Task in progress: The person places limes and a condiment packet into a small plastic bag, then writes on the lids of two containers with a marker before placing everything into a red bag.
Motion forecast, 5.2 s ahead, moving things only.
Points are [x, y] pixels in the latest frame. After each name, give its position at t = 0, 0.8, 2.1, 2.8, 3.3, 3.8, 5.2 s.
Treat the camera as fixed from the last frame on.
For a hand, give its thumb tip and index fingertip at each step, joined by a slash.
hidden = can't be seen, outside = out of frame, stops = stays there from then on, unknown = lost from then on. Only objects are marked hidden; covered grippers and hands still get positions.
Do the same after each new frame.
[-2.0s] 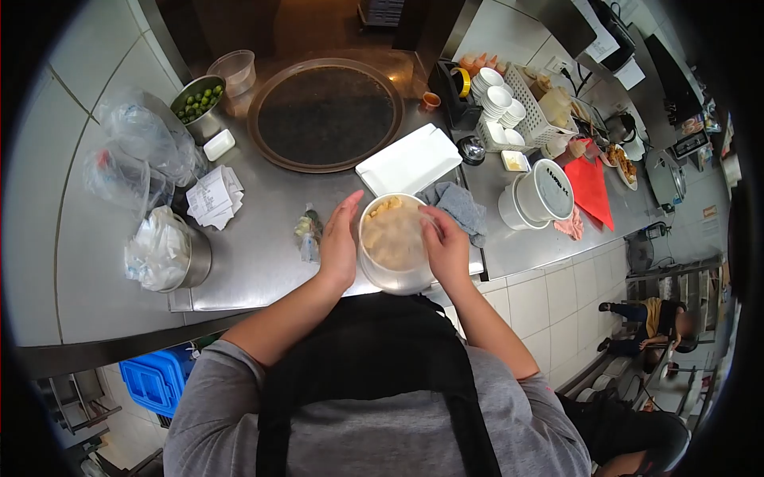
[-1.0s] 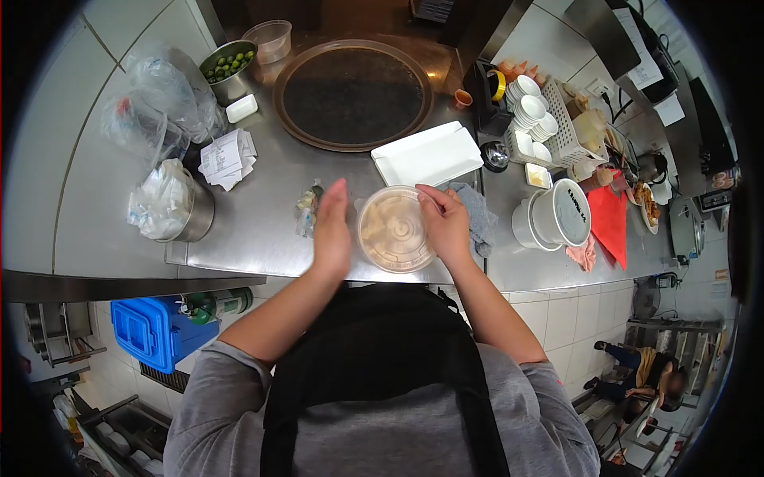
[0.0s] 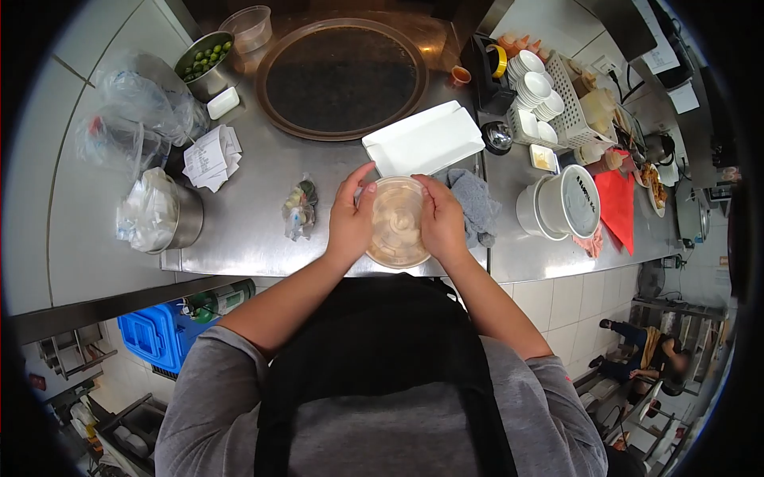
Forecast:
white paper tub of fried food: [398, 223] [398, 223] [406, 222] [422, 243] [442, 248] hidden [414, 248]
clear round plastic lid: [398, 222] [398, 221] [405, 222] [422, 243] [442, 248] hidden [414, 248]
left hand: [367, 182]/[370, 168] [386, 176]/[394, 172] [439, 260]/[462, 220] [444, 264]/[479, 218] [525, 89]/[485, 66] [493, 93]/[485, 60] [362, 205]/[372, 194]
right hand: [428, 189]/[417, 176] [426, 188]/[416, 174] [474, 152]/[458, 146] [530, 82]/[524, 92] [558, 186]/[555, 195] [547, 190]/[548, 198] [459, 242]/[447, 238]

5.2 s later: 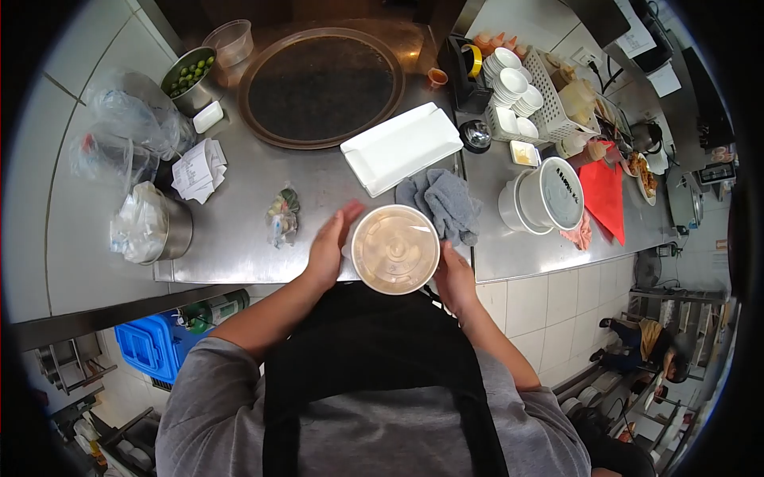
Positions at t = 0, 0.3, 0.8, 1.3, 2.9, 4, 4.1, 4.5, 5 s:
white paper tub of fried food: [395, 249] [387, 243] [361, 229] [362, 222] [359, 216] [359, 216] [359, 216] [360, 221] [363, 222]
clear round plastic lid: [395, 249] [387, 243] [361, 229] [362, 222] [359, 216] [359, 216] [359, 216] [360, 221] [363, 222]
black marker pen: hidden hidden hidden hidden hidden [411, 263] [481, 196] [380, 183] [364, 183]
left hand: [341, 210]/[351, 198] [358, 216]/[368, 201] [325, 213]/[326, 190] [330, 206]/[326, 185] [427, 295]/[438, 285] [367, 246]/[359, 220] [282, 190]/[259, 166] [320, 208]/[313, 195] [322, 201]/[325, 193]
right hand: [439, 242]/[427, 238] [424, 229]/[406, 223] [447, 201]/[453, 184] [450, 207]/[457, 191] [563, 170]/[571, 179] [409, 235]/[402, 211] [528, 183]/[492, 158] [348, 180]/[352, 186] [331, 181]/[351, 194]

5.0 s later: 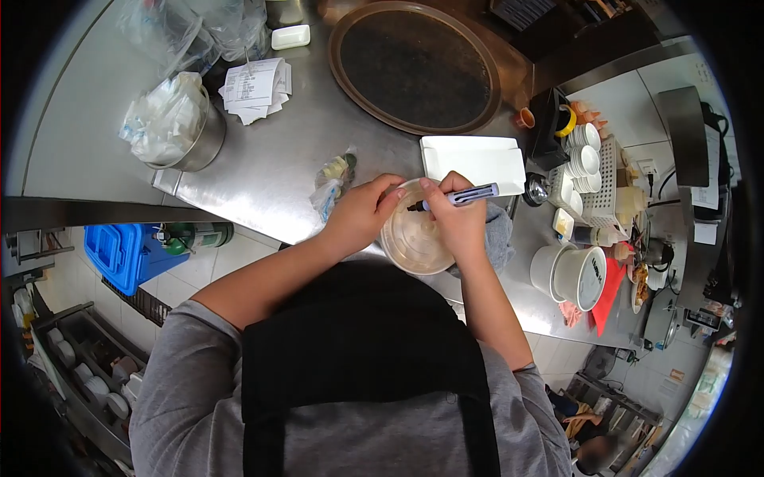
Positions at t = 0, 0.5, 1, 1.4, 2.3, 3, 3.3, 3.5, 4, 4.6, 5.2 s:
white paper tub of fried food: [420, 228] [420, 228] [422, 227] [424, 228] [424, 229] [427, 229] [427, 230] [428, 229] [442, 232] [474, 235] [423, 235]
clear round plastic lid: [420, 228] [420, 228] [422, 227] [424, 228] [424, 229] [427, 229] [427, 230] [428, 229] [442, 232] [475, 234] [426, 234]
black marker pen: [456, 198] [455, 195] [469, 195] [464, 208] [459, 197] [466, 195] [469, 193] [472, 193] [512, 195] [459, 276] [533, 331]
left hand: [399, 192]/[400, 183] [399, 191]/[401, 183] [401, 191]/[403, 185] [401, 191]/[403, 185] [403, 191]/[406, 183] [405, 190]/[407, 184] [405, 191]/[406, 186] [406, 190]/[407, 184] [414, 197]/[408, 149] [470, 273]/[507, 248] [439, 213]/[425, 186]
right hand: [423, 179]/[436, 202] [424, 178]/[437, 202] [445, 177]/[452, 199] [439, 191]/[439, 197] [437, 185]/[448, 202] [446, 185]/[455, 200] [452, 184]/[459, 199] [455, 183]/[462, 198] [501, 168]/[499, 193] [483, 288]/[503, 265] [541, 340]/[538, 335]

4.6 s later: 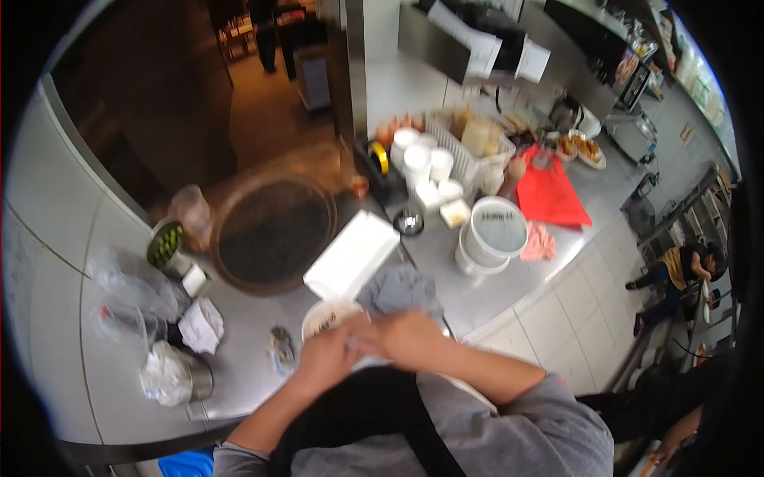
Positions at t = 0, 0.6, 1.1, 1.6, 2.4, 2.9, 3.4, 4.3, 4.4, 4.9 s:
white paper tub of fried food: [333, 322] [340, 338] [397, 306] [463, 288] stops
clear round plastic lid: [333, 321] [339, 336] [397, 302] [464, 286] stops
black marker pen: [364, 346] [516, 300] hidden hidden [502, 258] stops
red carrier bag: [549, 193] [549, 193] [549, 193] [549, 193] [553, 192] [558, 263] [579, 286] [452, 451] [443, 458] [442, 452]
left hand: [359, 340]/[361, 308] [328, 320]/[314, 311] [365, 281]/[356, 287] [428, 270]/[426, 273] [445, 332]/[452, 307] [550, 288]/[547, 279] [549, 329]/[555, 312] [397, 470]/[424, 464] [389, 476]/[414, 470] outside/[420, 472]
right hand: [361, 345]/[361, 322] [522, 302]/[520, 299] [504, 263]/[507, 252] [516, 262]/[524, 251] [575, 198]/[571, 200] [566, 297]/[564, 288] [563, 233]/[570, 224] [483, 443]/[484, 436] [478, 439]/[471, 432] [452, 430]/[451, 423]

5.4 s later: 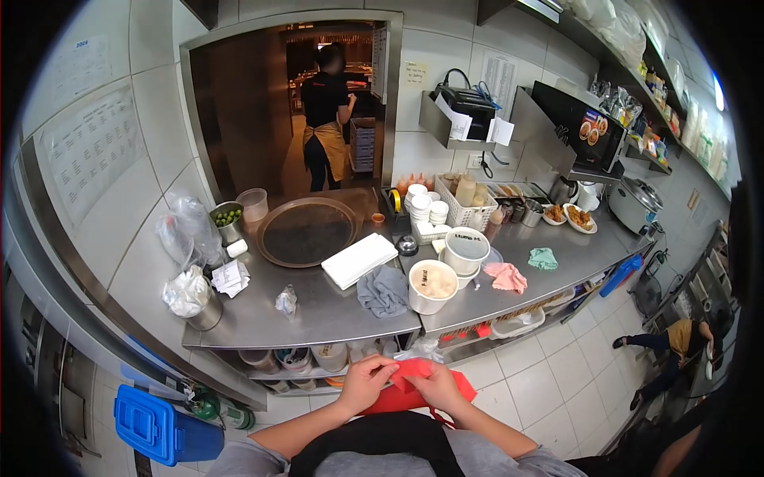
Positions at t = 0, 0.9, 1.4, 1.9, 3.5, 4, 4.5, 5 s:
white paper tub of fried food: [432, 286] [432, 286] [432, 286] [432, 286] [432, 286] [432, 286] [368, 287] [384, 319]
clear round plastic lid: [433, 279] [433, 279] [433, 279] [433, 279] [433, 279] [433, 279] [368, 298] [383, 319]
red carrier bag: [412, 388] [481, 363] [474, 374] [469, 382] [392, 381] [361, 342] [343, 271] [347, 256]
left hand: [396, 370]/[398, 357] [437, 372]/[437, 370] [440, 362]/[439, 367] [444, 370]/[442, 373] [333, 387]/[348, 385] [297, 316]/[324, 310] [345, 271]/[368, 265] [292, 292]/[310, 257]
right hand: [404, 376]/[404, 371] [514, 324]/[515, 323] [515, 343]/[512, 331] [500, 348]/[501, 339] [457, 393]/[453, 384] [453, 288]/[453, 296] [392, 295]/[398, 288] [411, 306]/[410, 309]

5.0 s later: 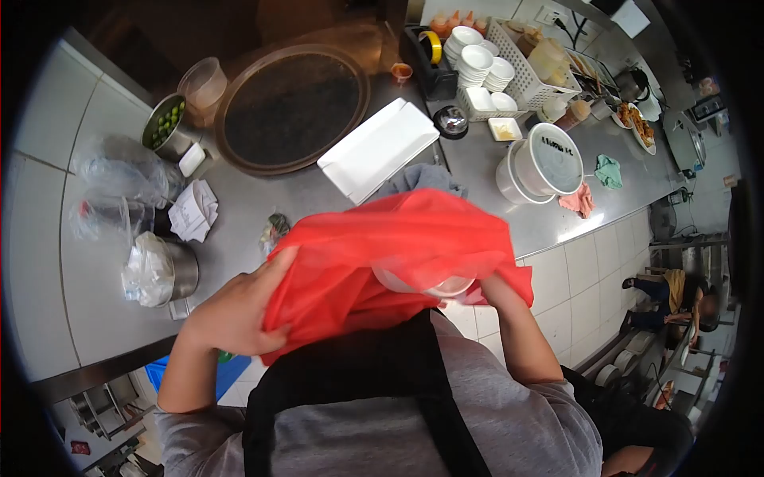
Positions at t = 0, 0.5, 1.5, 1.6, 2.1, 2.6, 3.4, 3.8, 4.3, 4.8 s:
white paper tub of fried food: [424, 262] [396, 265] [396, 267] [396, 267] [396, 267] [396, 267] [396, 267] [396, 267] hidden hidden
clear round plastic lid: [424, 266] [396, 265] [396, 267] [396, 267] [396, 267] [396, 267] [396, 267] [396, 267] hidden hidden
red carrier bag: [382, 262] [327, 274] [358, 273] [358, 271] [328, 275] [254, 304] [166, 353] [191, 336] [255, 308] [137, 316]
stack of two white lidded tubs: [541, 166] [541, 166] [541, 166] [540, 165] [546, 156] [328, 256] [317, 286] [294, 278] [295, 270] [295, 270]
small plastic bag of limes and condiment: [276, 233] [276, 233] [276, 233] [276, 233] [276, 233] [276, 233] [276, 233] [276, 233] [272, 243] [287, 208]
left hand: [280, 324]/[294, 239] [256, 316]/[256, 221] [254, 321]/[243, 230] [255, 320]/[243, 232] [253, 310]/[241, 234] [250, 307]/[235, 229] [175, 370]/[143, 292] [214, 399]/[202, 376] [235, 341]/[227, 322] [111, 292]/[110, 217]
right hand: [467, 251]/[462, 248] [436, 249]/[439, 242] [572, 191]/[562, 197] [554, 192]/[544, 197] [559, 185]/[554, 177] [378, 262]/[370, 215] [315, 236]/[310, 226] [310, 232]/[306, 225] [261, 246]/[248, 253] [237, 274]/[202, 217]

